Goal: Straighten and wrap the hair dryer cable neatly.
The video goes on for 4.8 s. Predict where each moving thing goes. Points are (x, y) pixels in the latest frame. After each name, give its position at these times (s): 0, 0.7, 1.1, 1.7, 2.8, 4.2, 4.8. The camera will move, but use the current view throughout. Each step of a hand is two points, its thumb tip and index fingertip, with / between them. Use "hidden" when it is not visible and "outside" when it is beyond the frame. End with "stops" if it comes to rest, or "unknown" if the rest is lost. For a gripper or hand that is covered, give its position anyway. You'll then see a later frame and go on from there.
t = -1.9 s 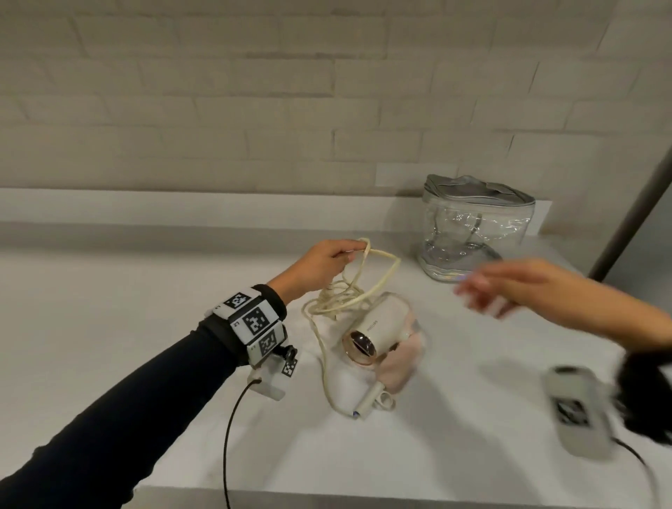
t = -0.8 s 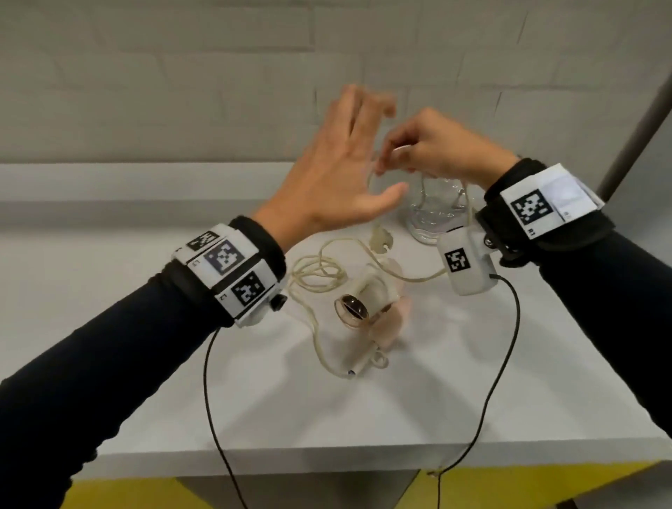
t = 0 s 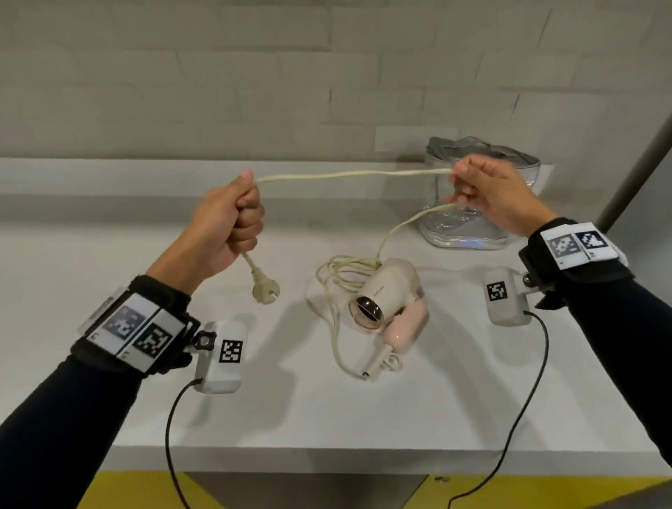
cream power cord with plug: (362, 215) (334, 251) (342, 173) (377, 231) (405, 230) (384, 250) (384, 252)
left hand: (249, 166)/(238, 202) (336, 146)/(329, 194) (258, 148)/(236, 187) (346, 175)/(350, 198) (326, 207)/(322, 228) (326, 198)/(321, 220) (389, 175)/(390, 218)
right hand: (450, 165)/(456, 183) (331, 178)/(332, 180) (404, 152)/(410, 168) (411, 207)/(412, 213) (444, 168)/(453, 192) (457, 207)/(473, 226) (379, 197)/(400, 216)

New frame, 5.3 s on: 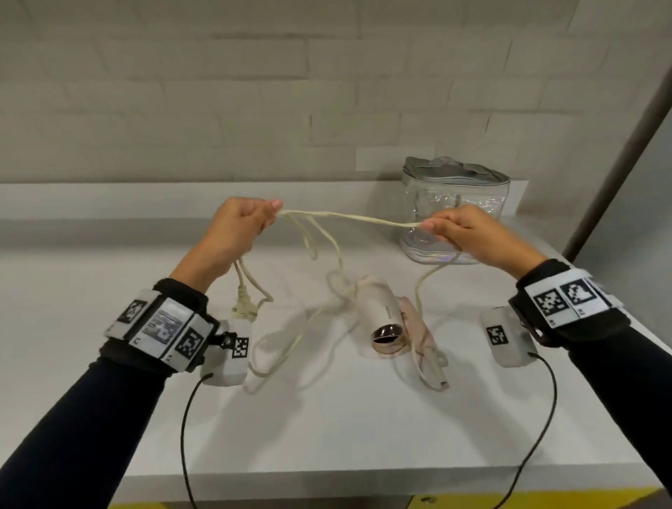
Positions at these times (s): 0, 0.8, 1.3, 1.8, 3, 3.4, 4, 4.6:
white and pink hair dryer: (393, 319) (381, 311) (387, 301) (387, 295) (369, 295) stops
cream power cord with plug: (334, 241) (328, 277) (290, 285) (322, 277) (315, 257) (307, 258) (339, 228) (293, 219)
left hand: (277, 195)/(263, 222) (264, 159)/(271, 189) (226, 203)/(244, 223) (281, 222)/(295, 244) (290, 179)/(303, 212) (265, 181)/(299, 178) (318, 240)/(314, 262) (283, 157)/(290, 157)
right hand: (420, 221)/(444, 240) (364, 327)/(360, 278) (429, 304)/(389, 300) (338, 326)/(358, 281) (308, 197)/(298, 213) (313, 237)/(315, 261) (356, 159)/(347, 174) (309, 264)/(301, 258)

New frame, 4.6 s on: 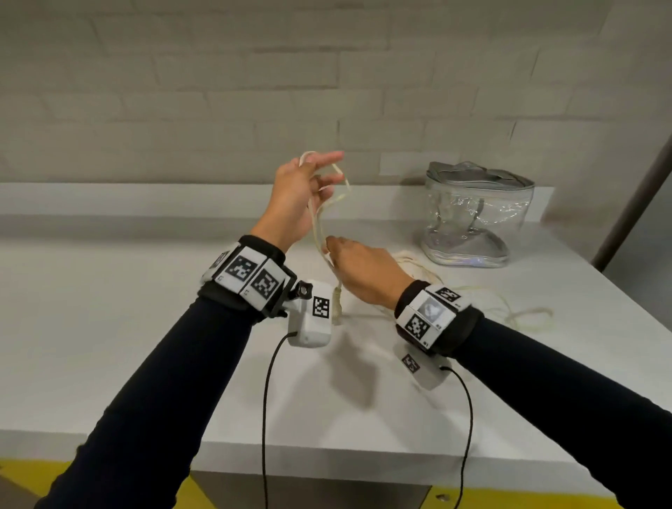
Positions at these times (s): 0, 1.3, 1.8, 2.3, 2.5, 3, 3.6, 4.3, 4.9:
cream power cord with plug: (323, 215) (322, 218) (328, 221) (325, 215) (324, 226) (352, 233) (337, 242) (347, 230) (344, 215)
left hand: (317, 158)/(324, 158) (299, 150)/(342, 223) (318, 181)/(311, 213) (322, 175)/(344, 173) (320, 175)/(342, 178) (344, 186)/(357, 227) (328, 196)/(343, 220) (326, 171)/(328, 199) (364, 196)/(343, 180)
right hand: (336, 258)/(328, 252) (325, 171)/(336, 196) (332, 174)/(345, 187) (346, 249)/(345, 239) (363, 289)/(341, 267) (336, 212)/(343, 200) (333, 196)/(344, 219) (355, 202)/(334, 231) (373, 275)/(357, 257)

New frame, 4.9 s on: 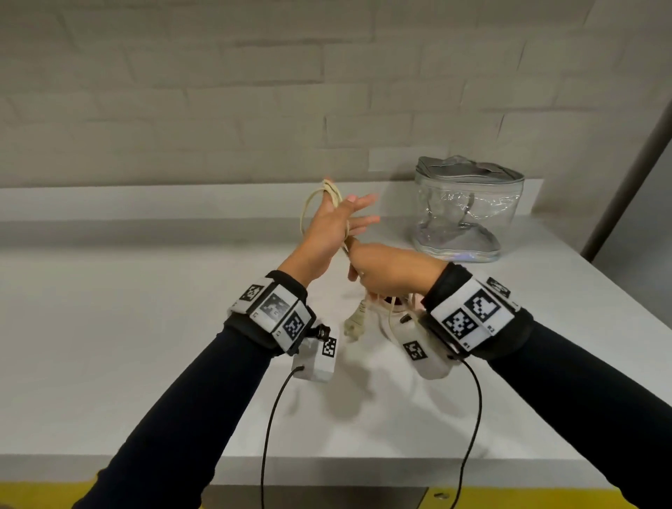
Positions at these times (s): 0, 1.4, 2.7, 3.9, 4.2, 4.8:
cream power cord with plug: (332, 215) (335, 234) (342, 223) (328, 218) (315, 234) (356, 251)
left hand: (352, 195)/(330, 178) (315, 187)/(313, 231) (364, 203)/(378, 220) (309, 163)/(305, 193) (299, 180)/(309, 195) (356, 185)/(360, 238)
right hand: (364, 276)/(347, 258) (339, 231)/(340, 236) (360, 228)/(358, 238) (340, 263)/(338, 245) (364, 294)/(351, 294) (346, 209)/(355, 210)

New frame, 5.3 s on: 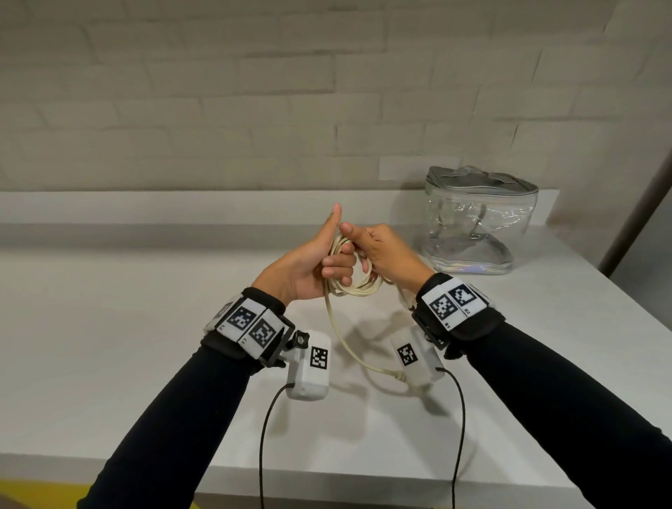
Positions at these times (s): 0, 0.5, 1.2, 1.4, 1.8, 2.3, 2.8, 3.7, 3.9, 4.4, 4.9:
white and pink hair dryer: (410, 279) (410, 279) (410, 279) (410, 279) (412, 295) (400, 290) (389, 296) (380, 319) stops
cream power cord with plug: (352, 269) (343, 245) (337, 246) (325, 241) (340, 275) (348, 294) (336, 306) (336, 302) (337, 304) (335, 314) (331, 308)
left hand: (341, 203)/(346, 250) (334, 201)/(360, 209) (336, 212)/(350, 210) (333, 213)/(327, 197) (360, 242)/(356, 273) (357, 253)/(340, 274) (333, 259)/(326, 289) (333, 271)/(336, 286) (332, 274)/(331, 288) (334, 275)/(327, 294) (334, 272)/(321, 295)
right hand: (341, 223)/(350, 257) (368, 270)/(371, 304) (350, 241)/(328, 259) (354, 287)/(352, 309) (387, 277)/(382, 285) (360, 268)/(359, 262) (357, 287)/(335, 288) (347, 314)/(346, 293) (379, 381)/(380, 352) (353, 304)/(350, 306) (337, 307)/(337, 304)

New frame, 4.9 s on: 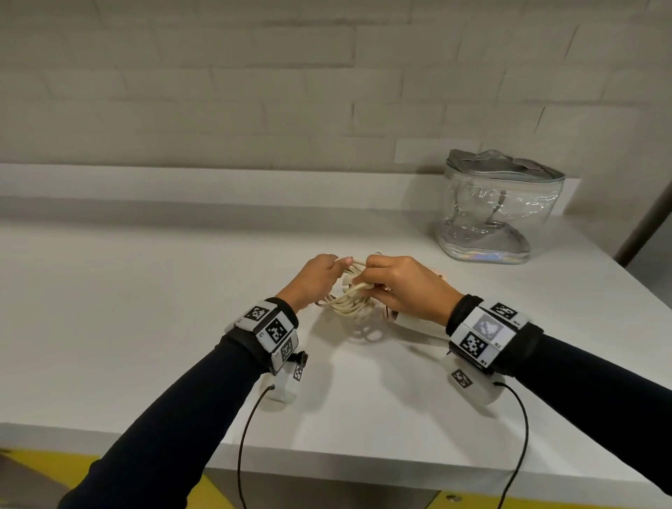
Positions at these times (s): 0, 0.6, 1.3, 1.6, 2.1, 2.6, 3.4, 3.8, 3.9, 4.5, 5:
cream power cord with plug: (349, 292) (346, 293) (346, 286) (348, 287) (351, 284) (344, 276) (350, 279) (339, 277) (344, 271) (350, 255) (356, 264)
left hand: (352, 256)/(339, 278) (350, 256)/(334, 273) (370, 266)/(360, 271) (369, 272)/(364, 273) (353, 287)/(350, 280) (352, 281)/(356, 269) (350, 272)/(359, 268) (334, 260)/(326, 257) (328, 256)/(319, 251) (346, 250)/(350, 253) (335, 233)/(327, 249)
right hand: (357, 291)/(356, 288) (356, 285)/(354, 285) (350, 288)/(335, 271) (349, 293)/(339, 275) (350, 285)/(351, 279) (347, 276)/(355, 259) (347, 246)/(337, 264) (372, 235)/(367, 236) (366, 233)/(362, 237) (348, 243)/(345, 243) (353, 240)/(352, 243)

